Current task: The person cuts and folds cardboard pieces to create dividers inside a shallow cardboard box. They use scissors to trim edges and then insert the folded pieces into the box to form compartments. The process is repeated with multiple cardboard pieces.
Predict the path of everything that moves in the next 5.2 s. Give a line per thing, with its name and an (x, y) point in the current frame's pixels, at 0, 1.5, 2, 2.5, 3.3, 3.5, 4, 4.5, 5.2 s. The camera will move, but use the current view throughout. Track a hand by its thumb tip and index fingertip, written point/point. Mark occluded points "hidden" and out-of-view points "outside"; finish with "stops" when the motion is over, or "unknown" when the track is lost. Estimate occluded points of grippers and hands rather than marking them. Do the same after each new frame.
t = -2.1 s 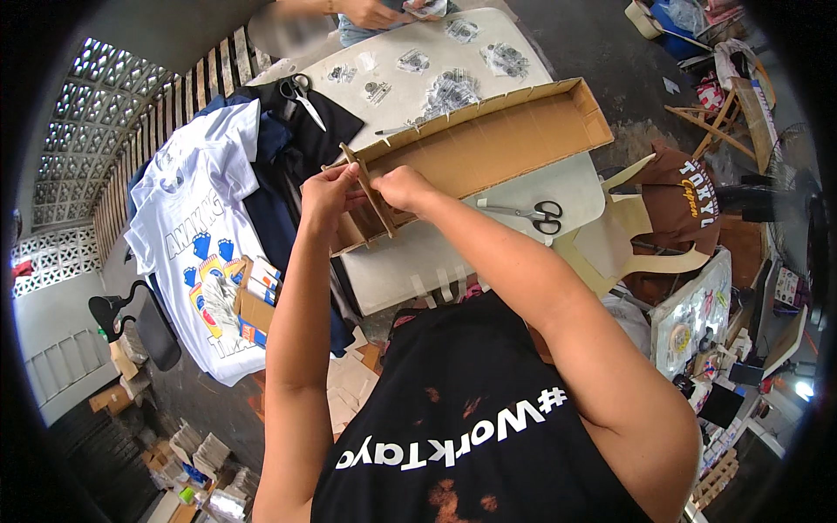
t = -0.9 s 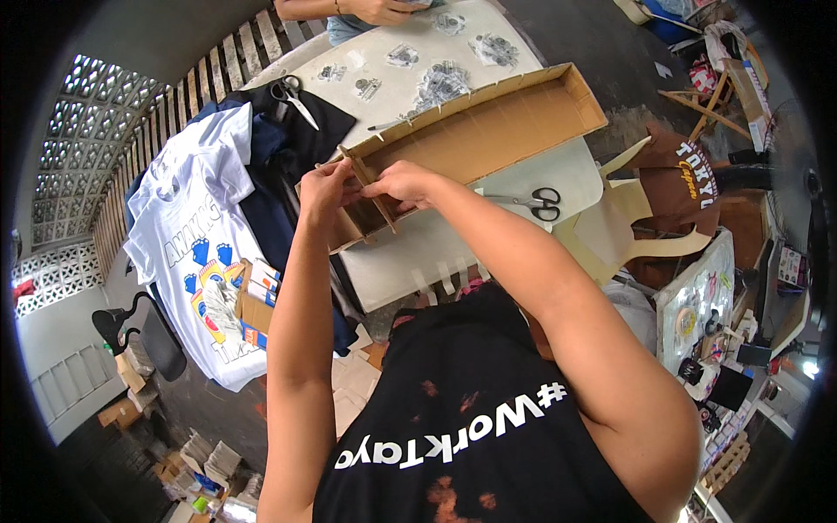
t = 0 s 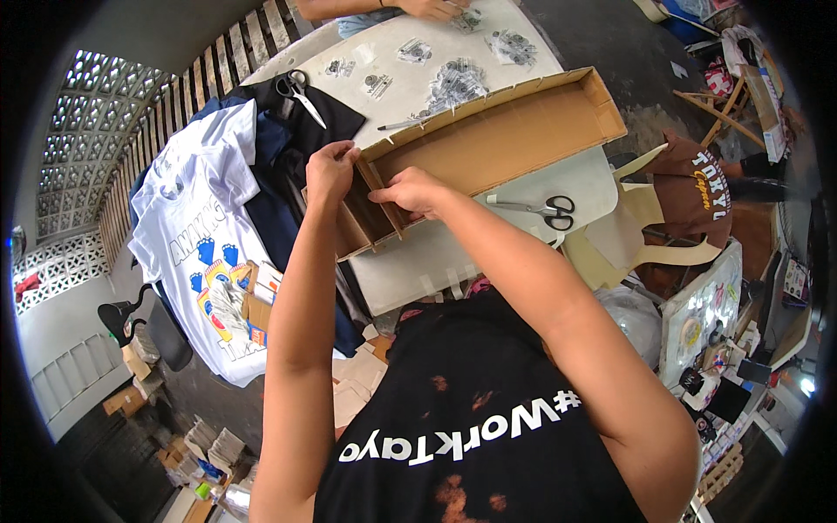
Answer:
long shallow cardboard box: (473, 152) (473, 152) (473, 152) (473, 152) (473, 152) (473, 152) (430, 170) (446, 161) (463, 161)
slotted cardboard divider: (379, 199) (386, 198) (386, 199) (382, 207) (378, 212) (381, 211) (402, 201) (400, 202) (392, 208)
left hand: (352, 148)/(345, 144) (379, 182)/(382, 192) (381, 184)/(380, 191) (379, 192)/(376, 201) (395, 231)/(394, 239) (398, 230)/(394, 238) (340, 211)/(319, 192) (391, 190)/(332, 164) (388, 200)/(339, 171)
right hand: (368, 199)/(377, 200) (382, 203)/(386, 176) (381, 204)/(386, 174) (380, 214)/(383, 178) (381, 219)/(392, 213) (384, 221)/(387, 194) (398, 208)/(402, 178) (406, 208)/(409, 176) (391, 213)/(397, 180)

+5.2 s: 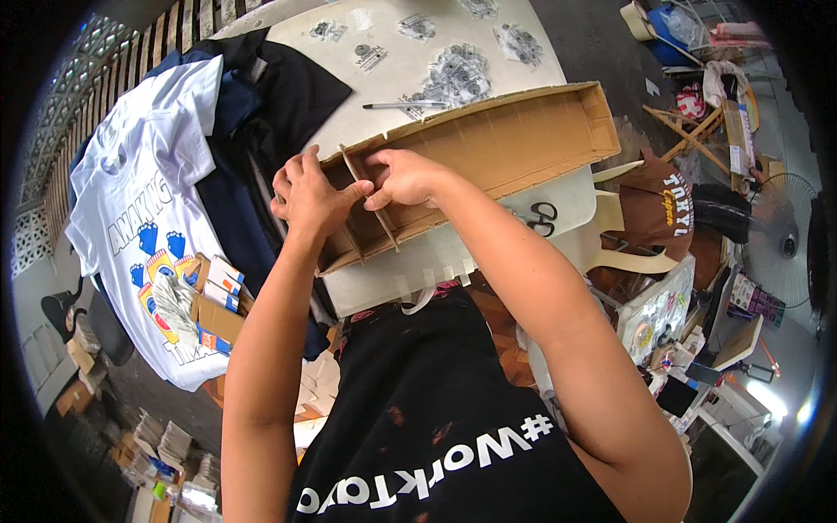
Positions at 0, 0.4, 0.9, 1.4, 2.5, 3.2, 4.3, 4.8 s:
left hand: (367, 189)/(312, 150) (363, 190)/(308, 149) (362, 190)/(307, 150) (362, 189)/(307, 149) (360, 189)/(309, 150) (362, 189)/(312, 152) (363, 191)/(315, 156) (376, 170)/(323, 136)
right hand: (369, 205)/(375, 166) (373, 172)/(377, 164) (370, 166)/(384, 163) (392, 185)/(389, 177) (381, 181)/(365, 174) (405, 204)/(411, 203) (384, 187)/(379, 180) (480, 192)/(468, 180)

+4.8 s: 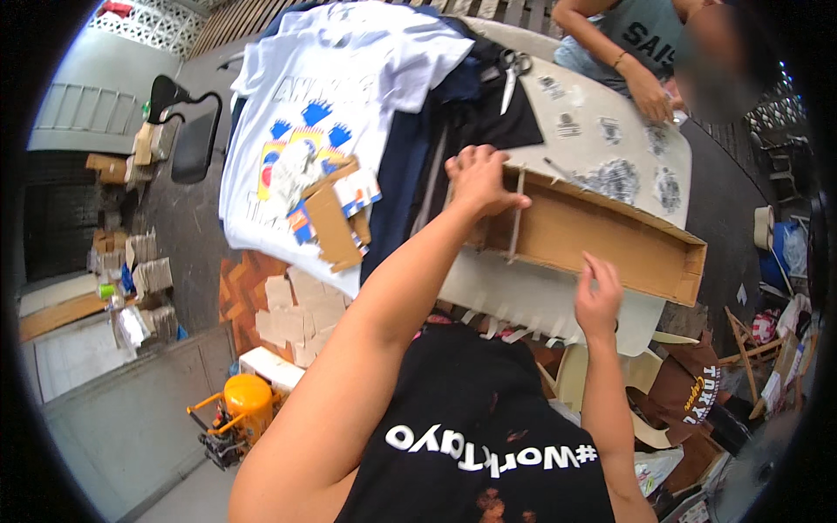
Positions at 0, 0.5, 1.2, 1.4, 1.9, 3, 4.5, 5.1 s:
cardboard piece printed TRANSFER: (331, 226) (331, 226) (331, 226) (331, 226) (331, 226) (336, 222) (496, 254) (508, 187)
left hand: (525, 206)/(504, 156) (323, 202)/(320, 191) (275, 198)/(269, 191) (276, 202)/(276, 193) (475, 326)/(476, 321) (344, 236)/(311, 220) (475, 263)/(482, 257) (493, 243)/(493, 233)
right hand: (585, 270)/(583, 256) (539, 347)/(540, 340) (538, 359)/(540, 351) (547, 357)/(549, 349) (555, 366)/(556, 357) (474, 323)/(475, 310) (542, 345)/(541, 333) (539, 347)/(539, 335)

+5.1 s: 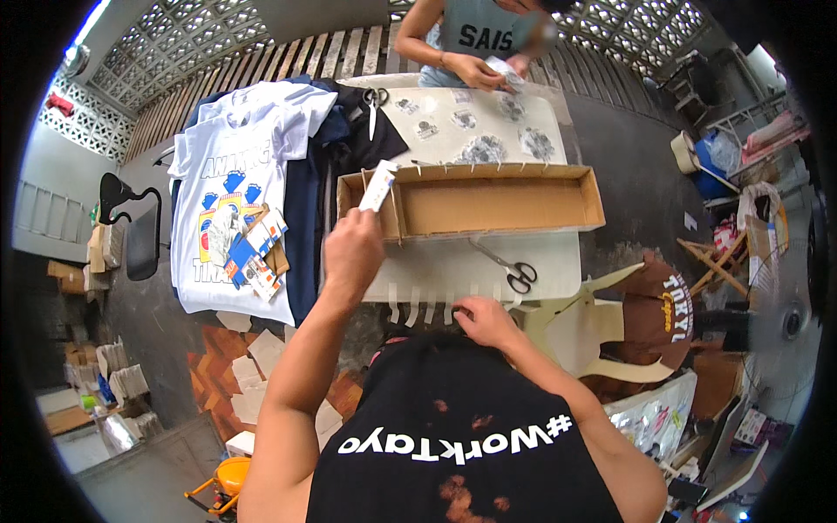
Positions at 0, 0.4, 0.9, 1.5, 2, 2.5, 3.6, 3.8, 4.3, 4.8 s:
cardboard piece printed TRANSFER: (378, 188) (398, 214) (394, 228) stops
strip of masking tape: (412, 311) (412, 311) (416, 304) (421, 320) (434, 270) (408, 279) (404, 249) (404, 248) (400, 240) (400, 238)
left hand: (373, 229)/(370, 221) (411, 258)/(407, 259) (424, 306)/(421, 310) (422, 329)/(418, 331) (383, 272)/(386, 276) (371, 244)/(365, 247) (379, 269)/(374, 265) (378, 268)/(363, 264) (374, 260)/(355, 264) (373, 257)/(356, 261)
right hand: (459, 313)/(456, 305) (464, 321)/(464, 314) (452, 336)/(452, 330) (419, 298)/(419, 303) (455, 264)/(453, 253) (436, 271)/(437, 266) (442, 237)/(444, 235) (442, 234)/(447, 231) (439, 225)/(447, 223) (439, 224)/(446, 224)

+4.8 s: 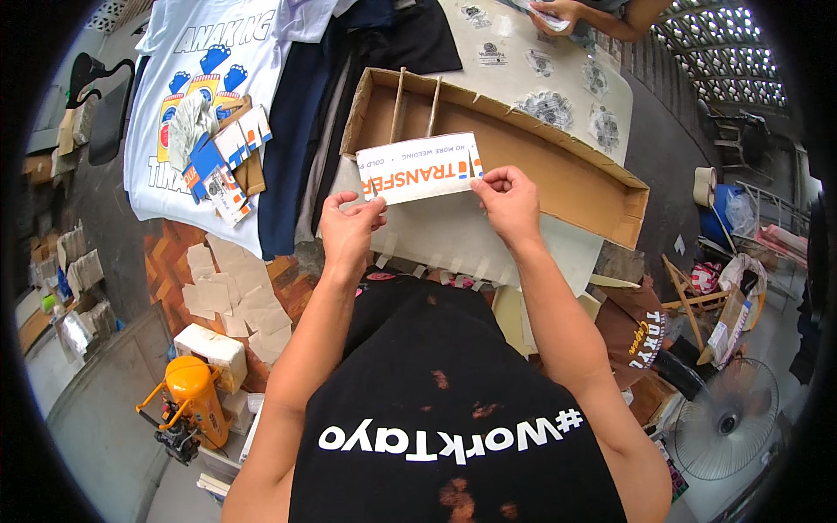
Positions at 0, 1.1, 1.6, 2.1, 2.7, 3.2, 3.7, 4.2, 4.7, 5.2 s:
cardboard piece printed TRANSFER: (420, 167) (419, 167) (418, 167) (419, 166) (419, 167) (420, 166) (453, 150) (448, 162) (414, 175) (455, 181)
strip of masking tape: (428, 192) (426, 192) (426, 192) (428, 190) (431, 191) (430, 190) (471, 181) (455, 202) (423, 208) (455, 220)
left hand: (381, 199)/(355, 192) (381, 199)/(356, 194) (384, 197)/(364, 189) (388, 188)/(380, 192) (389, 187)/(383, 193) (388, 186)/(383, 191) (414, 189)/(410, 182) (415, 209)/(412, 182) (373, 205)/(372, 183) (407, 216)/(409, 187)
right hand: (475, 182)/(483, 184) (472, 182)/(482, 184) (471, 181)/(482, 184) (472, 181)/(482, 183) (474, 180)/(483, 183) (474, 178)/(485, 181) (443, 188)/(439, 178) (502, 174)/(495, 168) (533, 272)/(535, 263) (532, 281)/(536, 261)

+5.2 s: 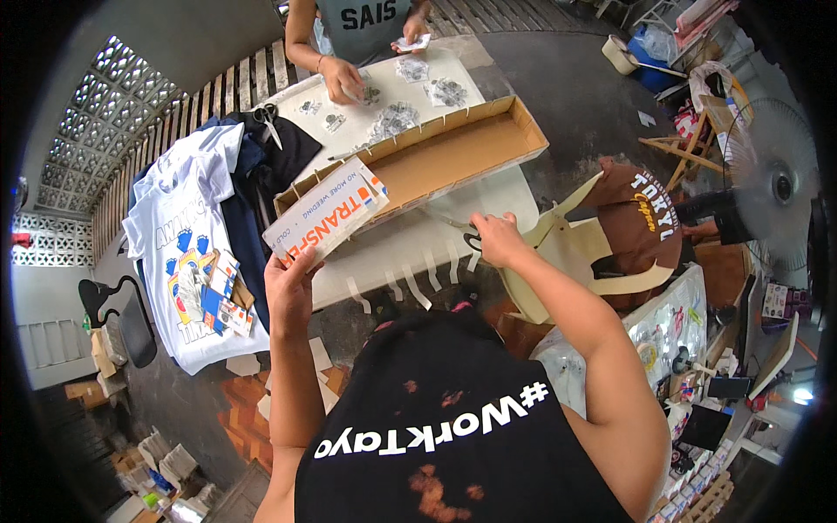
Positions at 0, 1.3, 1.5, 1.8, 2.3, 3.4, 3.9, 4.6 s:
cardboard piece printed TRANSFER: (326, 213) (336, 199) (336, 199) (336, 200) (340, 203) (339, 218) (351, 222) (416, 120)
black-handled scissors: (467, 229) (430, 259) (430, 258) (433, 256) (433, 256) hidden hidden (493, 262)
strip of masking tape: (344, 234) (359, 225) (359, 225) (359, 226) (361, 227) (363, 243) (374, 257) (375, 145)
left hand: (307, 250)/(305, 236) (307, 228)/(319, 214) (307, 231)/(318, 216) (309, 232)/(321, 217) (313, 234)/(323, 217) (311, 257)/(318, 234) (319, 261)/(311, 230) (373, 195)/(368, 148)
right hand: (488, 243)/(477, 226) (436, 293)/(433, 259) (436, 293)/(434, 260) (438, 292)/(439, 257) (440, 290)/(438, 259) (432, 231)/(418, 189) (438, 209)/(418, 199) (444, 132)/(445, 121)

